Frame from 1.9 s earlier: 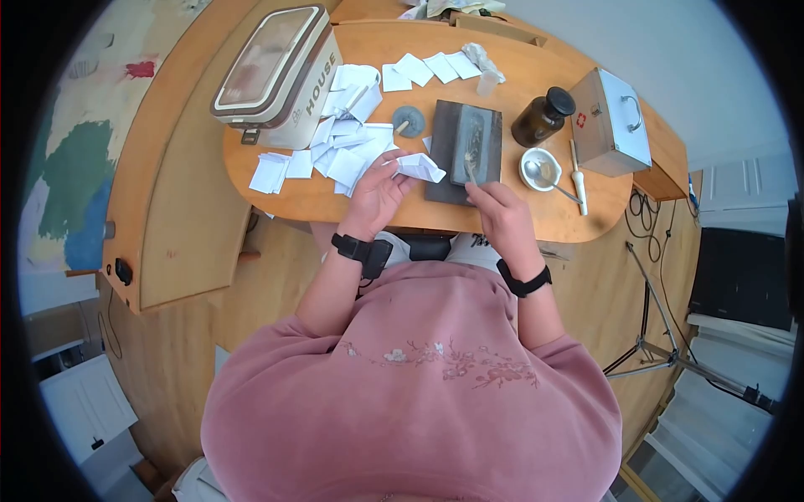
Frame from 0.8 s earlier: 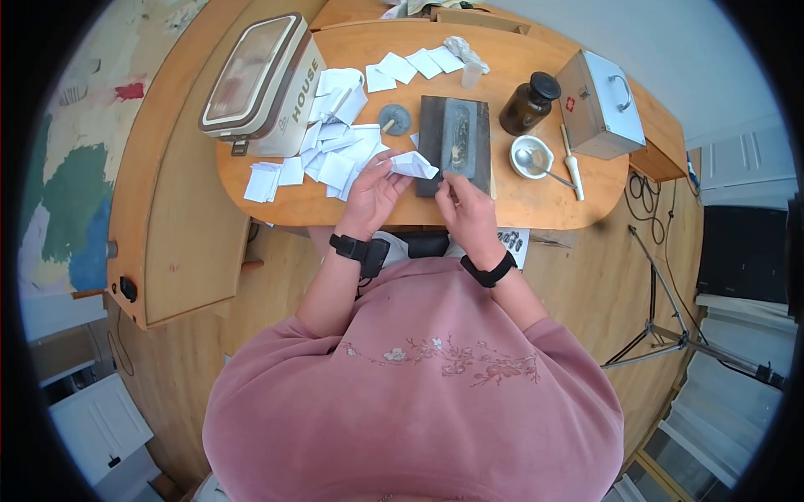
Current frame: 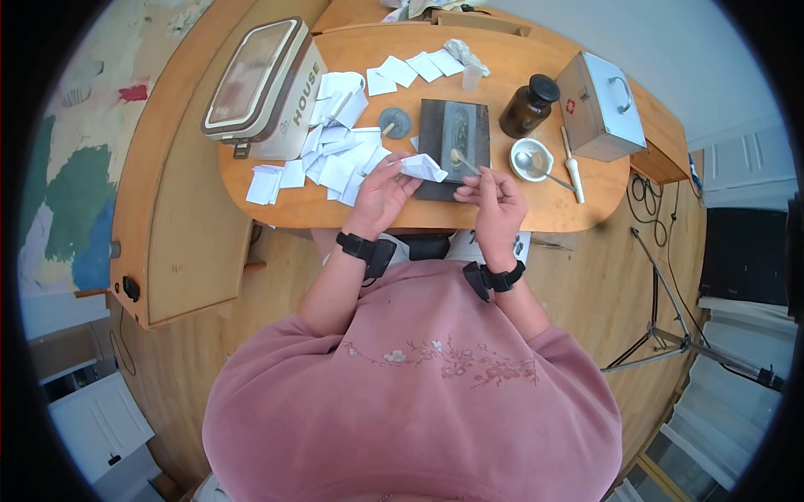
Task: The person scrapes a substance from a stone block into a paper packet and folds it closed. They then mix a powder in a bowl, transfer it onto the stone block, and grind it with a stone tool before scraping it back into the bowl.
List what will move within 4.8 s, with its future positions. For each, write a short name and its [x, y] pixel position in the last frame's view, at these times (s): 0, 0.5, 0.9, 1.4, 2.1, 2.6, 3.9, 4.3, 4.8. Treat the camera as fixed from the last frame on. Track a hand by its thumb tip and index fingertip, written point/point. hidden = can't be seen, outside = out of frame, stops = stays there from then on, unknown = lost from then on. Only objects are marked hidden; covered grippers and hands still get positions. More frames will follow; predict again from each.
small metal spatula: [466, 163] [447, 184] [462, 165] [463, 165] [448, 184] [458, 185] [463, 162] [465, 164] [456, 180]
right hand: [484, 174]/[476, 170] [460, 199]/[456, 185] [466, 184]/[466, 171] [477, 174]/[469, 171] [461, 197]/[456, 186] [460, 190]/[461, 177] [467, 181]/[467, 172] [485, 174]/[474, 171] [472, 189]/[472, 178]

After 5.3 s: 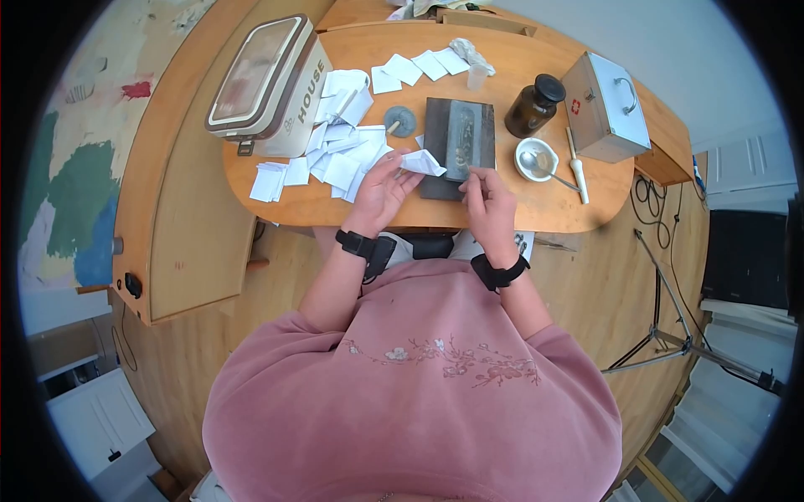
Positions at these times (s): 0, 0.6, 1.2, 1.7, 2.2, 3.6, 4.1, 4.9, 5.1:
left hand: [395, 157]/[407, 151] [402, 155]/[415, 149] [399, 157]/[410, 152] [401, 155]/[413, 149] [398, 157]/[408, 152] [397, 158]/[406, 151] [397, 157]/[409, 150] [404, 171]/[410, 155] [419, 177]/[419, 157]
right hand: [470, 178]/[469, 173] [473, 187]/[466, 182] [473, 181]/[471, 173] [494, 180]/[484, 174] [475, 190]/[475, 180] [476, 183]/[472, 180] [474, 185]/[466, 181] [466, 187]/[474, 174] [459, 189]/[468, 177]

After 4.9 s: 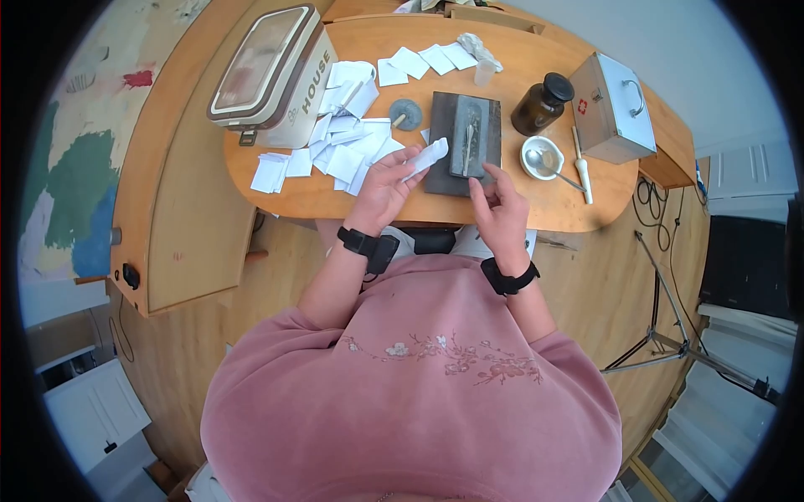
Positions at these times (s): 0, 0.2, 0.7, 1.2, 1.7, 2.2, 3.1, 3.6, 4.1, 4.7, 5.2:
folded white paper packet: [427, 157] [434, 168] [442, 188] [436, 215] [429, 216] [360, 146] stops
metal spoon: [553, 172] [553, 172] [553, 172] [553, 172] [553, 172] [553, 172] [558, 159] [557, 158] [570, 158] stops
left hand: [410, 165]/[416, 149] [424, 171]/[425, 151] [442, 178]/[443, 158] [438, 189]/[442, 184] [432, 197]/[433, 192] [351, 139]/[349, 139] [405, 147]/[407, 142] [406, 158]/[408, 150] [410, 162]/[412, 155] stops
right hand: [472, 183]/[481, 170] [465, 185]/[474, 174] [461, 191]/[465, 186] [456, 207]/[455, 196] [446, 208]/[441, 199] [525, 186]/[528, 181] [560, 170]/[561, 163] [556, 178]/[558, 172] [566, 184]/[567, 174] [564, 188]/[566, 177] [559, 186]/[562, 178]

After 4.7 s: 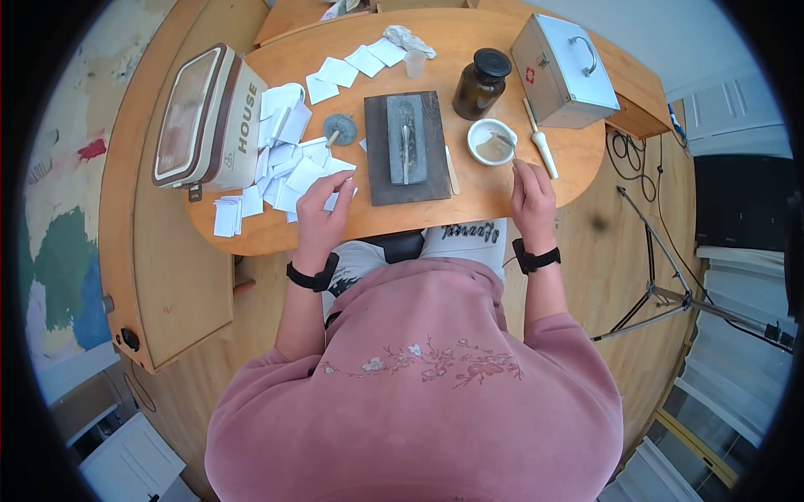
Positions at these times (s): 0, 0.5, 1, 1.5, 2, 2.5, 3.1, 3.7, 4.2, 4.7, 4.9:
flat wooden stick: [452, 171] [452, 171] [452, 171] [452, 171] [453, 166] [460, 175] [491, 153] [490, 135] [502, 127] [522, 130] [524, 150]
right hand: [519, 170]/[518, 159] [513, 170]/[514, 160] [515, 180]/[517, 172] [507, 178]/[507, 186] [457, 189]/[465, 192] [469, 194]/[476, 198] [499, 168]/[505, 165] [510, 147]/[505, 139] [526, 140]/[520, 132] [536, 149]/[532, 141] [539, 162]/[539, 155]

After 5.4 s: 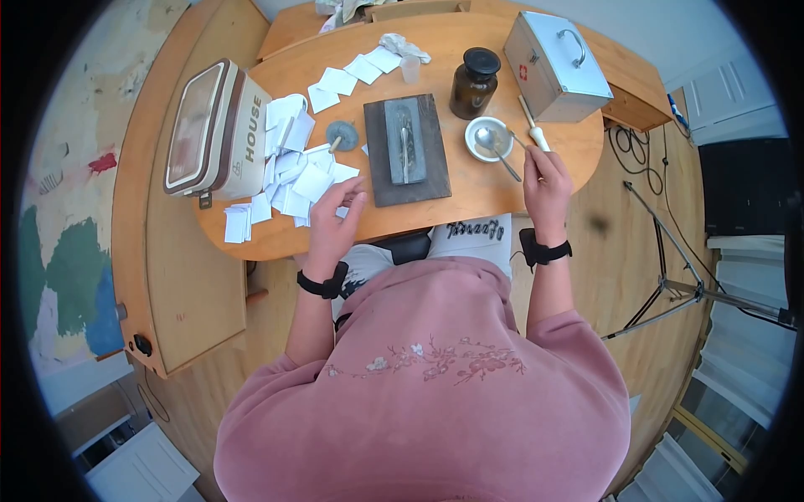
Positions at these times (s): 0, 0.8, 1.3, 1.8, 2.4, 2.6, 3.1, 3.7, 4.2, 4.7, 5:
flat wooden stick: [516, 138] [519, 140] [521, 136] [518, 136] [538, 149] [535, 189] [525, 190] [523, 172] [505, 146] [485, 150] [480, 136]
right hand: [531, 156]/[530, 148] [533, 154]/[533, 148] [537, 151]/[537, 143] [544, 142]/[541, 135] [564, 152]/[562, 148] [553, 178]/[551, 174] [543, 181]/[541, 180] [546, 169]/[543, 165] [522, 150]/[521, 148] [512, 147]/[511, 142] [505, 133]/[505, 131]

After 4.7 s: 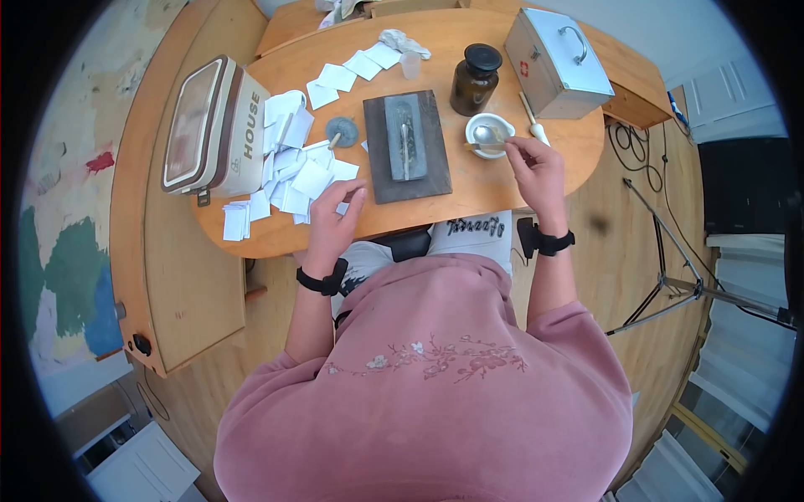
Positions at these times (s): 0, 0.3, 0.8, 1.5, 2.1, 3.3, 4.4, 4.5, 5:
flat wooden stick: [486, 147] [481, 132] [514, 113] [478, 170] [456, 176] stops
dark round jar stopper: [484, 58] [484, 58] [484, 58] [484, 58] [484, 58] [476, 57] [581, 71] stops
left hand: [363, 192]/[362, 184] [362, 192]/[361, 184] [359, 194]/[358, 186] [370, 195]/[370, 186] [365, 198]/[365, 189] [486, 94]/[474, 66] [481, 96]/[474, 69] stops
right hand: [513, 143]/[513, 139] [506, 130]/[507, 127] [527, 122]/[527, 118] [495, 188]/[491, 176] [490, 122]/[496, 117] [476, 71]/[489, 56] [565, 75]/[586, 62] [570, 77]/[596, 65] [522, 155]/[525, 150]

